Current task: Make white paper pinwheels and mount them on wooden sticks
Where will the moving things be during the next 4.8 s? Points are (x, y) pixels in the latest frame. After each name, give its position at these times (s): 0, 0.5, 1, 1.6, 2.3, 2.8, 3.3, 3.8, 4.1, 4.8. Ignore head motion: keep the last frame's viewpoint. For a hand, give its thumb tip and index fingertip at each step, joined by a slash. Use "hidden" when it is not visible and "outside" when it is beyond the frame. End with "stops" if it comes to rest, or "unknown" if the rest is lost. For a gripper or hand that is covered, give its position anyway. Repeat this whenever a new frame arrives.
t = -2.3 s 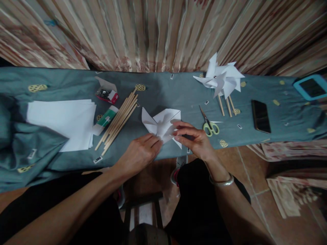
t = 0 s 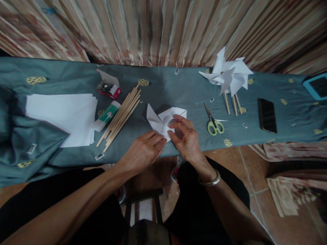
left hand: (163, 146)/(165, 142) (164, 145)/(165, 144) (163, 147)/(164, 144) (164, 146)/(165, 142) (149, 128)/(153, 126) (168, 146)/(168, 142) (164, 143)/(164, 144) (164, 143)/(163, 144) (163, 143)/(163, 144) (163, 147)/(163, 149)
right hand: (170, 132)/(168, 128) (170, 132)/(163, 128) (168, 138)/(160, 128) (174, 136)/(164, 125) (189, 125)/(187, 119) (186, 130)/(185, 125) (198, 130)/(186, 128) (194, 134)/(182, 131) (187, 137)/(183, 133) (172, 129)/(170, 129)

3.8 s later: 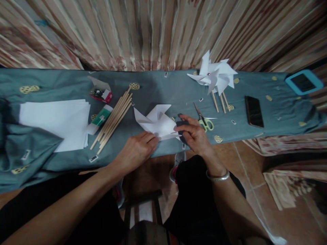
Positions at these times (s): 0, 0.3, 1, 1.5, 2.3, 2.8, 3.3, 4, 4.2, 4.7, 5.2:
left hand: (156, 143)/(156, 144) (155, 143)/(156, 144) (156, 146)/(156, 148) (155, 147)/(157, 147) (155, 147)/(156, 147) (154, 148)/(156, 148) (153, 148)/(156, 148) (150, 141)/(150, 142) (142, 134)/(144, 131) (143, 132)/(149, 130) (146, 132)/(141, 115)
right hand: (185, 133)/(174, 131) (178, 136)/(174, 132) (164, 129)/(161, 129) (160, 125)/(158, 126) (159, 125)/(158, 126) (158, 126)/(158, 123) (158, 126)/(155, 126) (162, 137)/(153, 127) stops

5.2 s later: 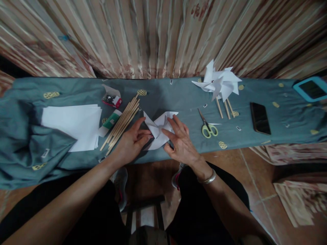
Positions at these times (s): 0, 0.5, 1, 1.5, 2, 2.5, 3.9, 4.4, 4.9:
white paper pinwheel: (160, 129) (161, 129) (161, 129) (159, 128) (157, 126) (159, 128) (163, 128) (158, 123) (166, 121)
left hand: (152, 136)/(147, 119) (152, 131)/(146, 119) (155, 128)/(153, 120) (155, 125)/(159, 123) (162, 128)/(161, 122) (164, 129)/(161, 125) (167, 129)/(161, 123) (161, 128)/(155, 121) (167, 123)/(162, 118)
right hand: (167, 143)/(161, 131) (167, 138)/(161, 132) (167, 137)/(161, 133) (160, 143)/(159, 129) (155, 153)/(158, 128) (168, 144)/(161, 129) (163, 129)/(169, 121) (159, 123)/(163, 116) (166, 123)/(170, 114)

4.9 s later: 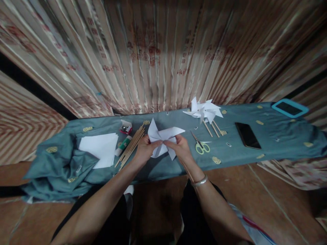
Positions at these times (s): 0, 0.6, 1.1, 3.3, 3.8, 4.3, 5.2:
white paper pinwheel: (163, 141) (162, 143) (155, 139) (94, 120) (94, 121) (131, 130) (135, 130)
left hand: (163, 142)/(160, 139) (162, 143)/(162, 138) (154, 140)/(152, 138) (94, 120)/(89, 120) (94, 120)/(89, 121) (131, 131)/(128, 129) (135, 130)/(133, 129)

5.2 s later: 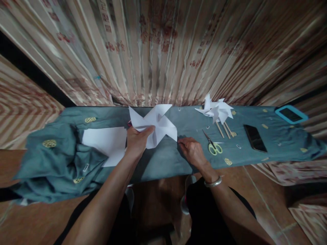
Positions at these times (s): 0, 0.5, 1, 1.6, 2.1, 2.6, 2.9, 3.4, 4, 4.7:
white paper pinwheel: (155, 126) (171, 130) (182, 132) (181, 133) (182, 133) (182, 134) (182, 134) (180, 136) (181, 137) (182, 138)
small metal thumbtack: (178, 142) (188, 136) (186, 135) (185, 135) (186, 136) (187, 136) (186, 137) (184, 138) (184, 139) hidden
left hand: (156, 127)/(152, 125) (172, 130)/(168, 126) (185, 133)/(183, 126) (185, 135)/(181, 131) (185, 135)/(181, 129) (185, 136)/(181, 130) (185, 136)/(181, 130) (184, 138)/(179, 133) stops
right hand: (181, 143)/(177, 142) (190, 138)/(189, 137) (187, 136)/(186, 135) (187, 137)/(187, 136) (188, 138)/(189, 136) (189, 139)/(189, 137) (187, 138)/(188, 137) (185, 140)/(185, 139) (185, 140)/(185, 139) (187, 141)/(193, 126)

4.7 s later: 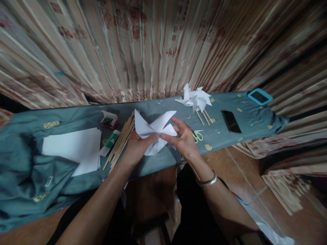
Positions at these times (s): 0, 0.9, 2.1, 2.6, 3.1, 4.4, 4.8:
right hand: (161, 135)/(169, 119) (162, 137)/(166, 130) (161, 139)/(166, 130) (161, 138)/(165, 130) stops

